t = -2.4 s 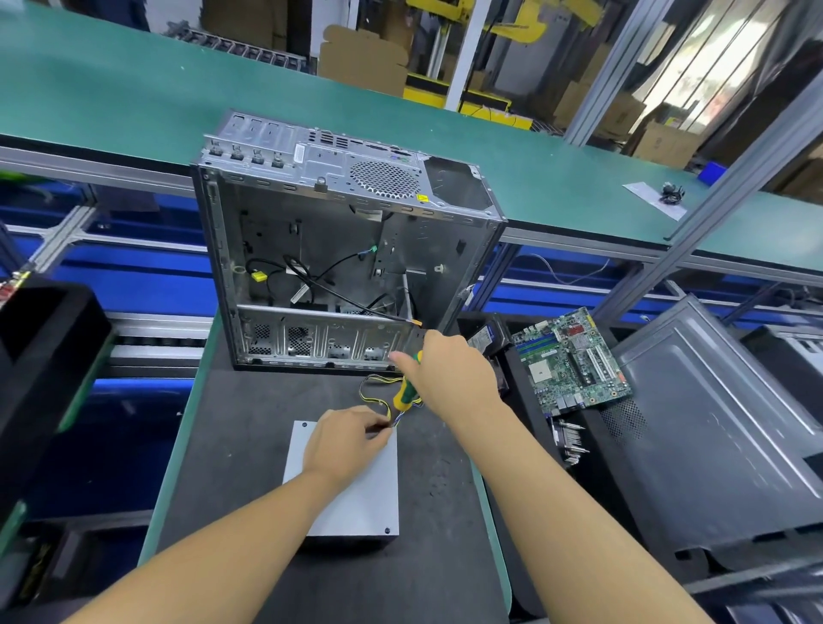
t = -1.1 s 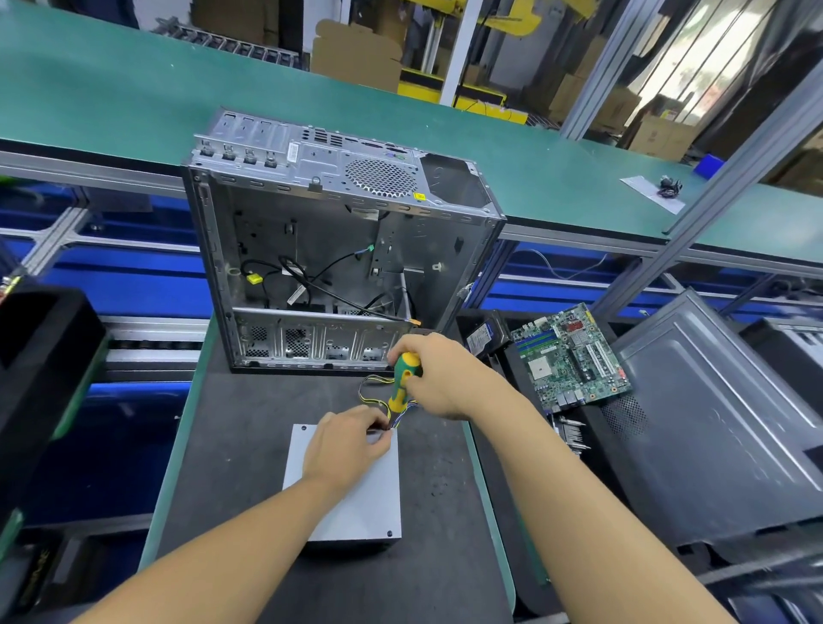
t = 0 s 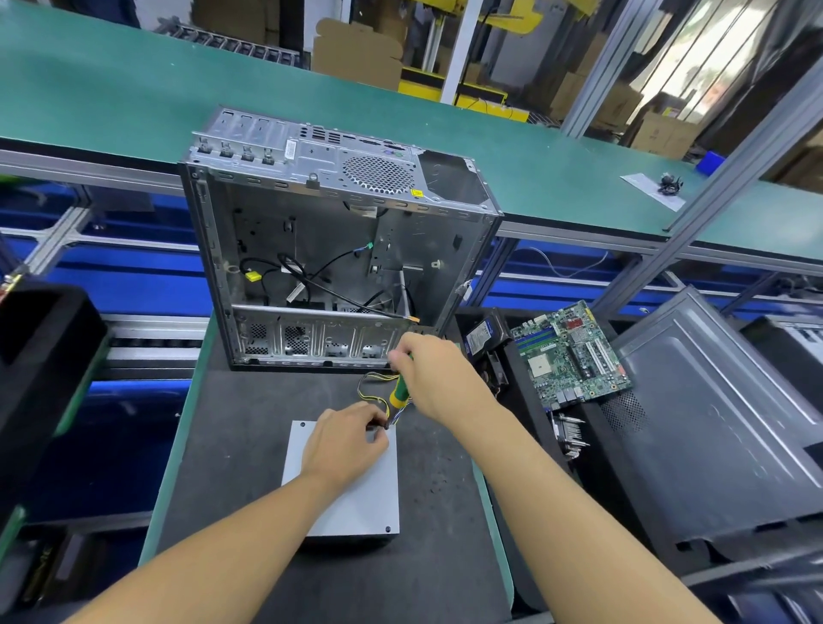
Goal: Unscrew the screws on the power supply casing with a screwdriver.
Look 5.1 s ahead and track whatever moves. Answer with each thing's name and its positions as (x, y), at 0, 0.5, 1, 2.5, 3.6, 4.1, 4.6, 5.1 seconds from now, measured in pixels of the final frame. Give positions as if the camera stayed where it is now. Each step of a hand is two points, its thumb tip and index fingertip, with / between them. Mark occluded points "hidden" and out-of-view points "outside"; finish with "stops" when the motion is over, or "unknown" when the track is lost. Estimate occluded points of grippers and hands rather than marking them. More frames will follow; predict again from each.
right hand: (394, 350)/(400, 359) (411, 368)/(399, 355) (405, 360)/(397, 332) (398, 392)/(393, 367) (398, 354)/(415, 352) (387, 357)/(405, 350) (393, 379)/(395, 354) (401, 370)/(397, 347)

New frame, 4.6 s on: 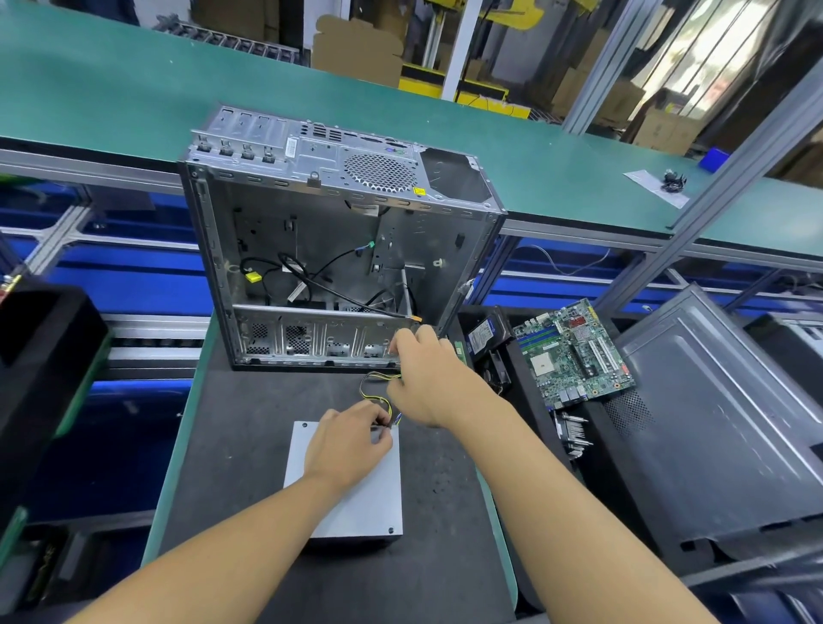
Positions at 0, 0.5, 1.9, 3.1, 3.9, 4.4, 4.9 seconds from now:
green and yellow screwdriver: (397, 409) (398, 400) (398, 408) (401, 402) (399, 401) (399, 401) (418, 392)
right hand: (396, 379)/(397, 354) (403, 370)/(400, 347) (385, 364)/(405, 349) (394, 357)/(415, 346) (405, 375)/(401, 349) (411, 370)/(406, 345) (429, 378)/(417, 361)

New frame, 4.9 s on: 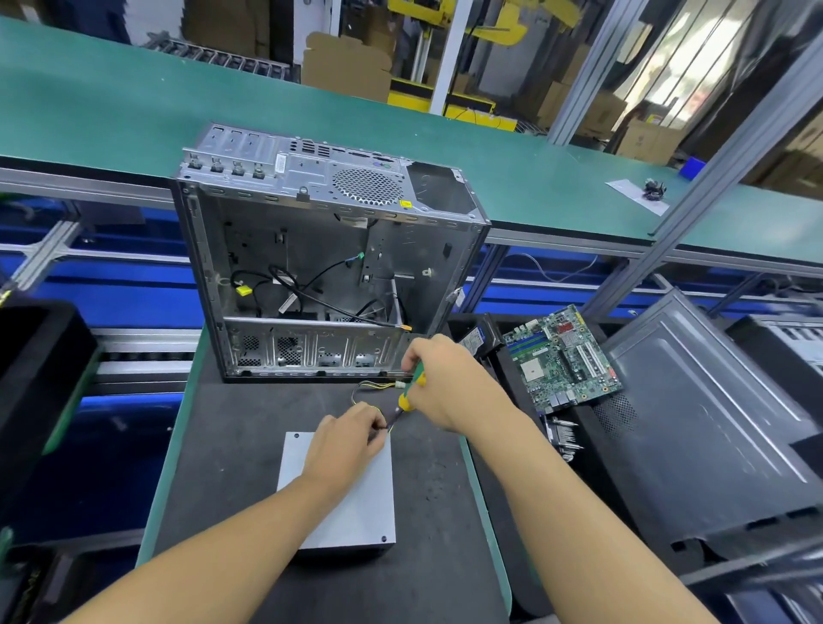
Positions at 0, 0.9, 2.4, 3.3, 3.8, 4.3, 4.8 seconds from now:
green and yellow screwdriver: (406, 399) (593, 442) (427, 395) (436, 463) (433, 467) (425, 465) (427, 472)
small black screw: (383, 539) hidden (396, 515) (403, 507) stops
left hand: (380, 428)/(380, 430) (526, 518)/(533, 518) (376, 533)/(403, 454) (400, 508)/(397, 505) (401, 504)/(399, 503) (394, 504)/(395, 498) (398, 517)/(402, 486)
right hand: (417, 384)/(405, 368) (607, 434)/(615, 433) (422, 372)/(437, 365) (430, 428)/(452, 433) (422, 433)/(445, 434) (407, 450)/(427, 444) (411, 452)/(433, 440)

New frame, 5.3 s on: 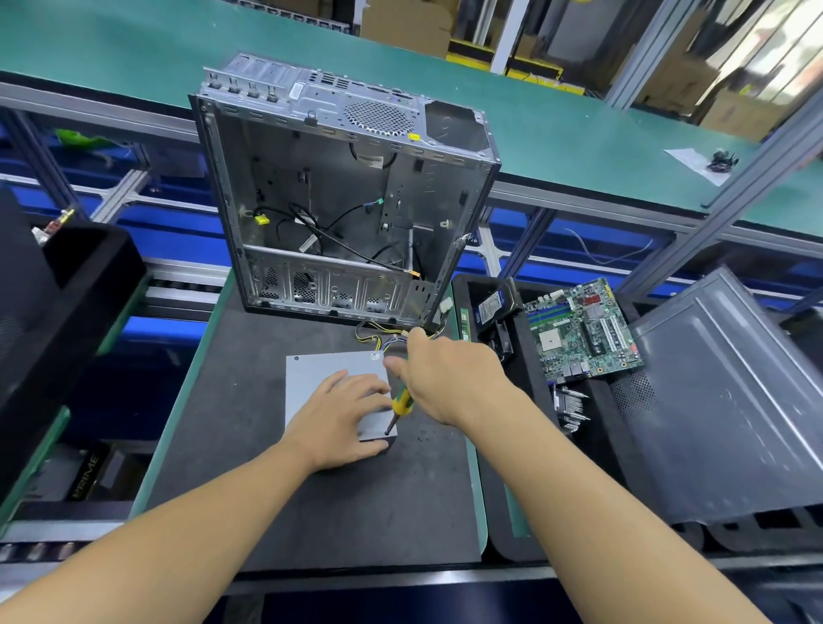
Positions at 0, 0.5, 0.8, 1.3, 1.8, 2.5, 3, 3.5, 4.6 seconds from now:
left hand: (387, 443)/(390, 411) (388, 441)/(392, 407) (392, 444)/(393, 406) (391, 443)/(391, 406) (389, 432)/(394, 405) (385, 439)/(391, 411) (385, 438)/(390, 412) (385, 438)/(387, 414) (387, 434)/(377, 424)
right hand: (400, 365)/(412, 366) (398, 379)/(413, 354) (405, 372)/(417, 353) (408, 360)/(426, 353) (379, 377)/(393, 356) (389, 349)/(417, 350) (387, 361)/(416, 350) (392, 384)/(392, 357) (410, 386)/(393, 365)

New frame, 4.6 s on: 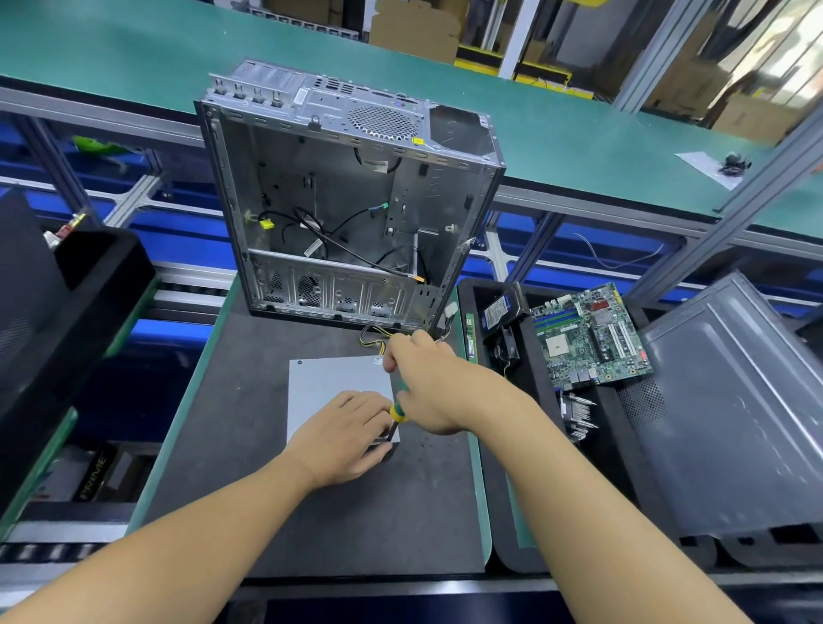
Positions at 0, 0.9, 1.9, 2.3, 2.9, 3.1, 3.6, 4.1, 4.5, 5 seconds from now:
left hand: (390, 440)/(379, 430) (392, 445)/(387, 417) (392, 444)/(386, 416) (392, 441)/(390, 416) (390, 439)/(380, 427) stops
right hand: (412, 392)/(395, 371) (399, 367)/(407, 362) (394, 390)/(400, 363) (408, 381)/(391, 359) (412, 389)/(394, 368) (392, 376)/(409, 359) (408, 394)/(401, 366) (404, 392)/(394, 369) (409, 376)/(403, 361) (396, 366)/(403, 352)

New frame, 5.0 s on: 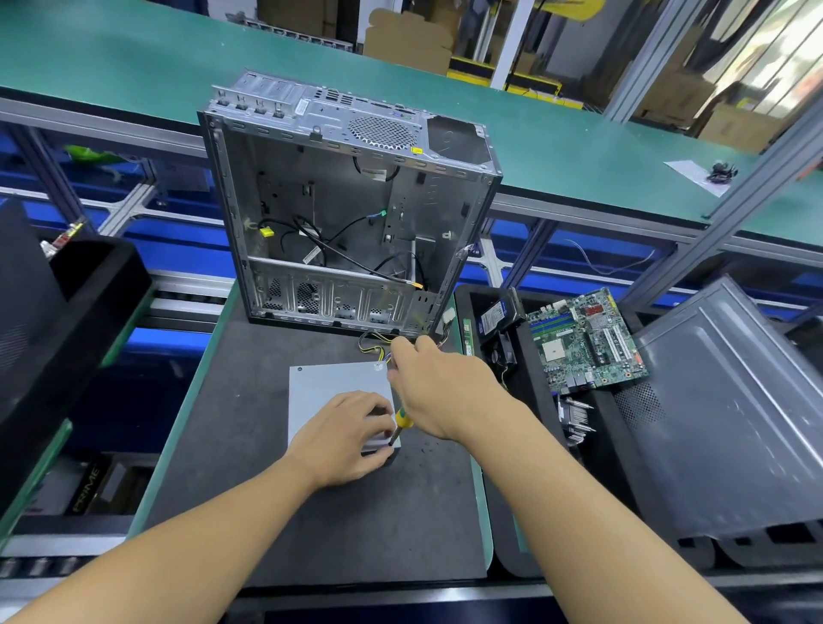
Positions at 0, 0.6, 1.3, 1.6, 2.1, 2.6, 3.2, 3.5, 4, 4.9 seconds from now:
green and yellow screwdriver: (403, 418) (410, 413) (405, 414) (400, 419) (405, 402) (525, 365) (632, 456) (643, 477) (604, 438) (314, 393)
left hand: (392, 445)/(387, 436) (392, 447)/(390, 442) (385, 448)/(389, 440) (386, 448)/(389, 440) (390, 447)/(390, 443) (434, 419)/(438, 422) (533, 482)/(540, 484) (536, 481)/(537, 497) (509, 420)/(523, 424) (291, 462)/(313, 383)
right hand: (398, 371)/(405, 357) (403, 372)/(414, 358) (409, 379)/(405, 361) (392, 392)/(399, 366) (402, 401)/(393, 376) (516, 364)/(523, 348) (634, 442)/(644, 435) (642, 465)/(652, 457) (615, 391)/(633, 402) (306, 358)/(327, 352)

